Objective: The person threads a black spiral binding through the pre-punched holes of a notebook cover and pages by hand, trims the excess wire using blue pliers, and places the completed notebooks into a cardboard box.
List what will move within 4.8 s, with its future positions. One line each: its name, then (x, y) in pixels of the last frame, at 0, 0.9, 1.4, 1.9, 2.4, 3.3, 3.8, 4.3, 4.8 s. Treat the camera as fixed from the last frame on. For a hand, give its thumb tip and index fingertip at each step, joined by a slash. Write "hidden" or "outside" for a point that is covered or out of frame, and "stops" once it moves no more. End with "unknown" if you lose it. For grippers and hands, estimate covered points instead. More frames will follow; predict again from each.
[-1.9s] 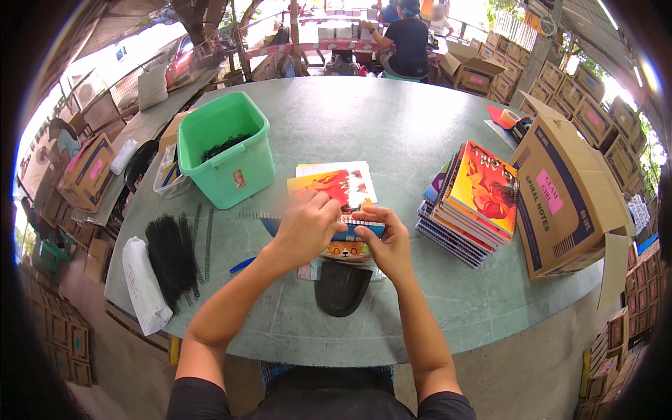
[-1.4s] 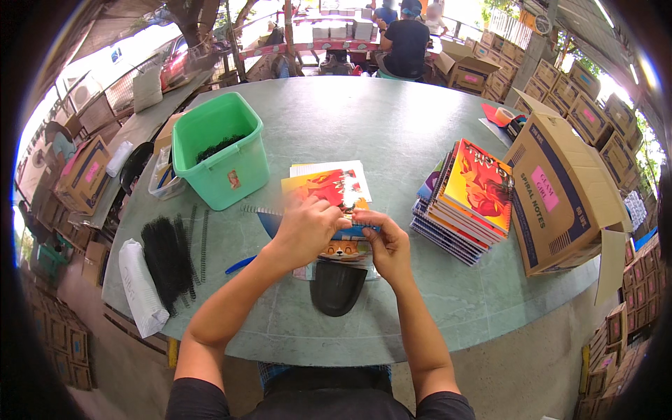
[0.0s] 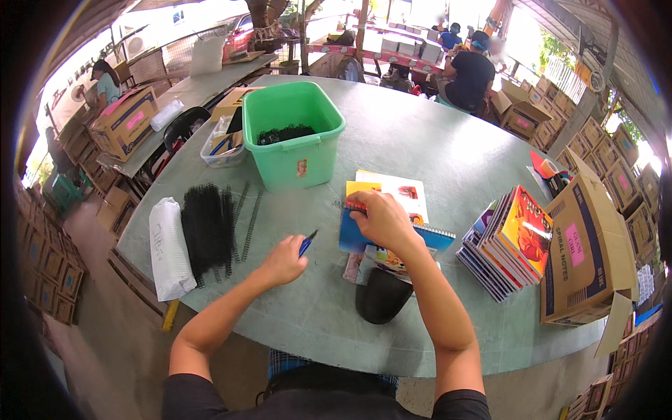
blue-handled pliers: (307, 244) (333, 245) (328, 238) (315, 247) (324, 254) stops
orange and blue notebook: (395, 235) (415, 245) (385, 231) (547, 162) (534, 233) (529, 229) stops
black spiral coil: (415, 227) (421, 236) (387, 211) (557, 144) (505, 225) hidden hidden hidden hidden
left hand: (303, 257)/(304, 234) (341, 236)/(360, 247) (338, 246)/(337, 237) (321, 255)/(313, 242) (326, 265)/(316, 242) (331, 265)/(323, 247) unknown
right hand: (357, 214)/(352, 201) (355, 219)/(357, 209) (341, 131)/(348, 102) (558, 160)/(559, 145) (508, 204)/(514, 208) (374, 223)/(359, 204) (378, 223)/(361, 212) (383, 222)/(365, 214) (382, 216)/(367, 211)

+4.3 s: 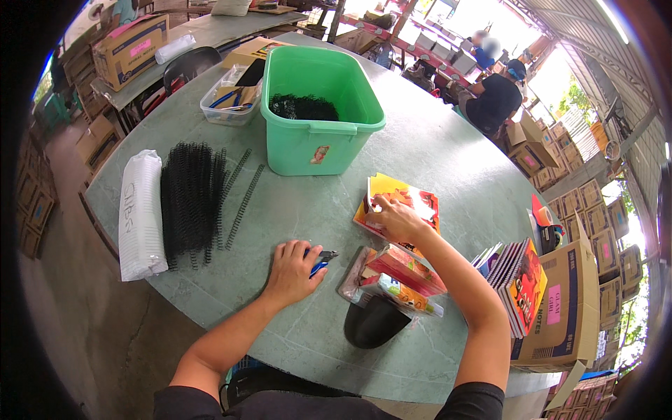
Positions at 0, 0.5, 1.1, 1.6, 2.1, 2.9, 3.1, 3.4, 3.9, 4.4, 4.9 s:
blue-handled pliers: (320, 262) (321, 261) (321, 260) (340, 291) stops
orange and blue notebook: hidden hidden hidden (408, 223) (443, 268) (401, 261) (401, 258) (418, 268) stops
bunch of unbound notebooks: hidden hidden hidden (410, 200) (450, 221) (400, 239) (403, 234) (419, 243) stops
black spiral coil: (244, 206) (244, 206) (244, 206) (244, 206) (244, 206) (244, 206) (242, 204) (270, 191) (335, 245) (367, 257) (346, 247)
right hand: (384, 232)/(368, 218) (385, 226)/(370, 216) (386, 218)/(373, 199) (457, 241)/(491, 208) (468, 288)/(470, 282) (463, 256)/(456, 259) (461, 255)/(454, 255) (389, 249)/(400, 226) (367, 252)/(389, 248) (377, 250)/(382, 242) (375, 250)/(380, 239)

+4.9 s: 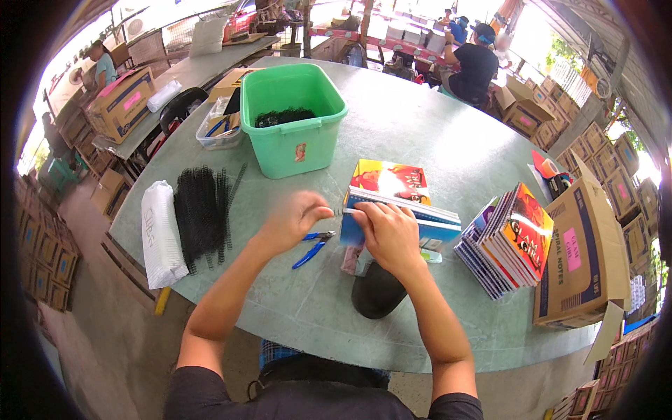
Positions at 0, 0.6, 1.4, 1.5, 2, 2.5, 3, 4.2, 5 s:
black rubber pad: (378, 292) (384, 294) (350, 265) (354, 229) (383, 250) (391, 240) (422, 234) (383, 312) (373, 304)
orange and blue notebook: (404, 230) (396, 231) (394, 230) (397, 231) (406, 236) (411, 237) (430, 240) (390, 234) (383, 228)
black spiral coil: (320, 212) (313, 217) (371, 213) (394, 221) (382, 218) (423, 227) (352, 208) (409, 228) (400, 219)
left hand: (333, 213)/(332, 196) (373, 286)/(372, 263) (338, 254)/(355, 242) (334, 221)/(347, 196) (373, 233)/(386, 211) (381, 229)/(397, 211) (410, 218)/(426, 197) (387, 301)/(403, 289) (447, 255)/(450, 243)
right hand: (357, 217)/(359, 207) (375, 223)/(381, 216) (405, 230)/(406, 226) (406, 231)/(407, 227) (432, 236)/(428, 233) (429, 234)/(427, 232) (454, 230)/(435, 234) (433, 238)/(424, 233) (434, 251)/(433, 245)

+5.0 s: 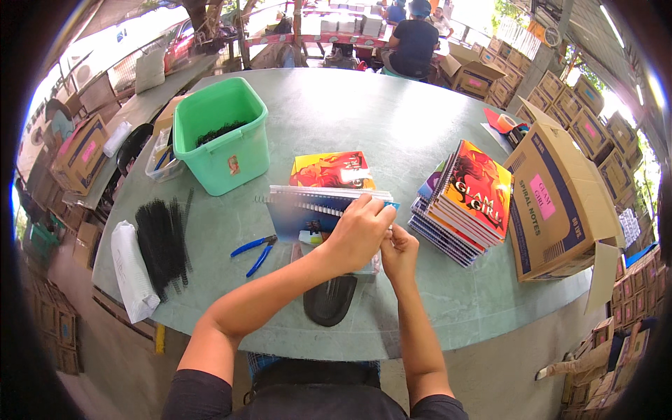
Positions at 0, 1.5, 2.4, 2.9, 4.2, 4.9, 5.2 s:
blue-handled pliers: (257, 251) (258, 224) (235, 234) (205, 125) (222, 255) stops
orange and blue notebook: (317, 220) (336, 220) (340, 216) (345, 217) (482, 186) stops
orange and blue notebook: (329, 205) (329, 205) (329, 205) (329, 205) (329, 205) (311, 219) (329, 216)
black spiral coil: (317, 208) (342, 211) (347, 214) (347, 220) hidden hidden hidden
black spiral coil: (187, 212) (187, 212) (187, 212) hidden (203, 217) (253, 207) (259, 223)
left hand: (388, 233)/(387, 220) (271, 230)/(258, 227) (254, 234)/(256, 237) (224, 122)/(220, 125) (196, 211)/(187, 206) (253, 217)/(250, 208) (263, 222)/(260, 216)
right hand: (378, 232)/(378, 226) (280, 212)/(263, 203) (280, 218)/(278, 211) (284, 230)/(277, 221) (365, 201)/(366, 177) (297, 244)/(281, 236) (270, 220)/(290, 211)

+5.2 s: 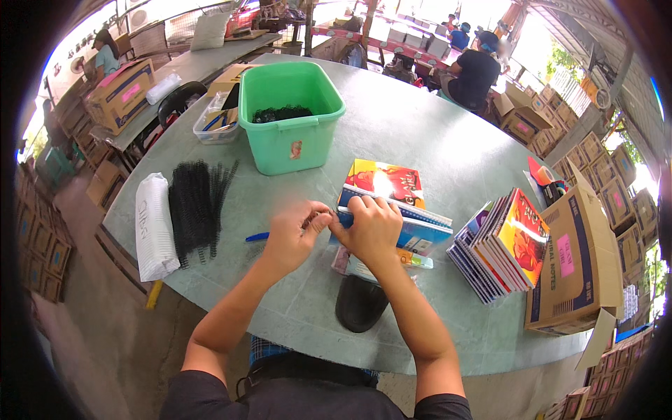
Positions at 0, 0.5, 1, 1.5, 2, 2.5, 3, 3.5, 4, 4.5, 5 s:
black rubber pad: (361, 304) (361, 304) (361, 304) (361, 304) (331, 211) (338, 235) (358, 255) (376, 263) (393, 256) (427, 225) (373, 309)
orange and blue notebook: (404, 231) (404, 237) (402, 234) (400, 233) (379, 228) (382, 232) (390, 229) (400, 236) (412, 234) (431, 247) (367, 229)
black spiral coil: (315, 215) (327, 218) (312, 205) (310, 197) (365, 212) (370, 219) (368, 207) (366, 216) (389, 214) (335, 194) (371, 220)
left hand: (328, 218)/(325, 211) (333, 224)/(326, 220) (321, 213)/(316, 203) (352, 264)/(346, 248) (314, 211)/(326, 182) (328, 227)/(339, 208) (347, 241)/(356, 224) (368, 241)/(384, 228) (377, 228)/(398, 213) (412, 222)/(428, 207) (427, 265)/(433, 251)
right hand: (332, 216)/(355, 213) (347, 221)/(347, 211) (345, 211)/(348, 201) (348, 213)/(350, 199) (395, 221)/(399, 218) (393, 225)/(395, 220) (413, 241)/(414, 229) (423, 242)/(422, 233) (442, 235)/(426, 228) (453, 236)/(427, 229) (419, 249)/(418, 241)

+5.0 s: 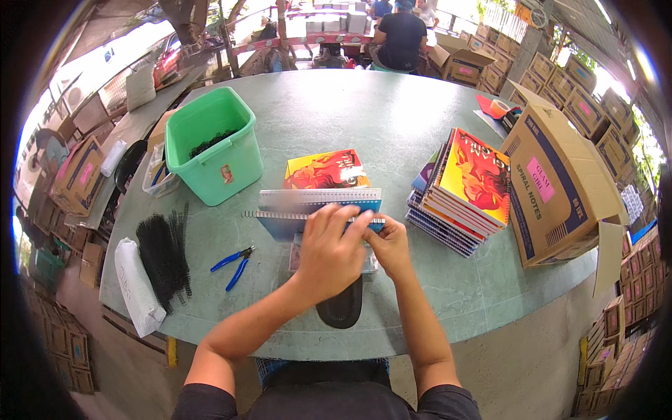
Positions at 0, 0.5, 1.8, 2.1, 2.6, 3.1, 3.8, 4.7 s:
blue-handled pliers: (235, 264) (235, 264) (247, 253) (252, 240) (242, 268) (238, 273) stops
orange and blue notebook: (299, 226) (308, 221) (339, 223) (308, 217) (311, 235) (495, 180) (473, 173) (473, 173)
bunch of unbound notebooks: (320, 199) (320, 199) (320, 199) (320, 199) (320, 199) (320, 199) (320, 199) (316, 216)
black spiral coil: (299, 216) (306, 206) (348, 214) (301, 201) (315, 241) (460, 161) hidden hidden
black spiral coil: hidden hidden hidden hidden hidden hidden (179, 244) (210, 213)
left hand: (367, 241)/(368, 226) (373, 232)/(369, 219) (266, 238)/(278, 245) (269, 241)/(270, 232) (252, 276)/(239, 261) (198, 259)/(187, 253) (191, 262)/(179, 253) (226, 219)/(223, 199)
right hand: (362, 227)/(358, 219) (373, 229)/(367, 217) (276, 216)/(274, 204) (241, 167)/(236, 144) (335, 234)/(324, 220) (464, 126)/(475, 127) (418, 161)/(423, 146) (266, 219)/(284, 201)

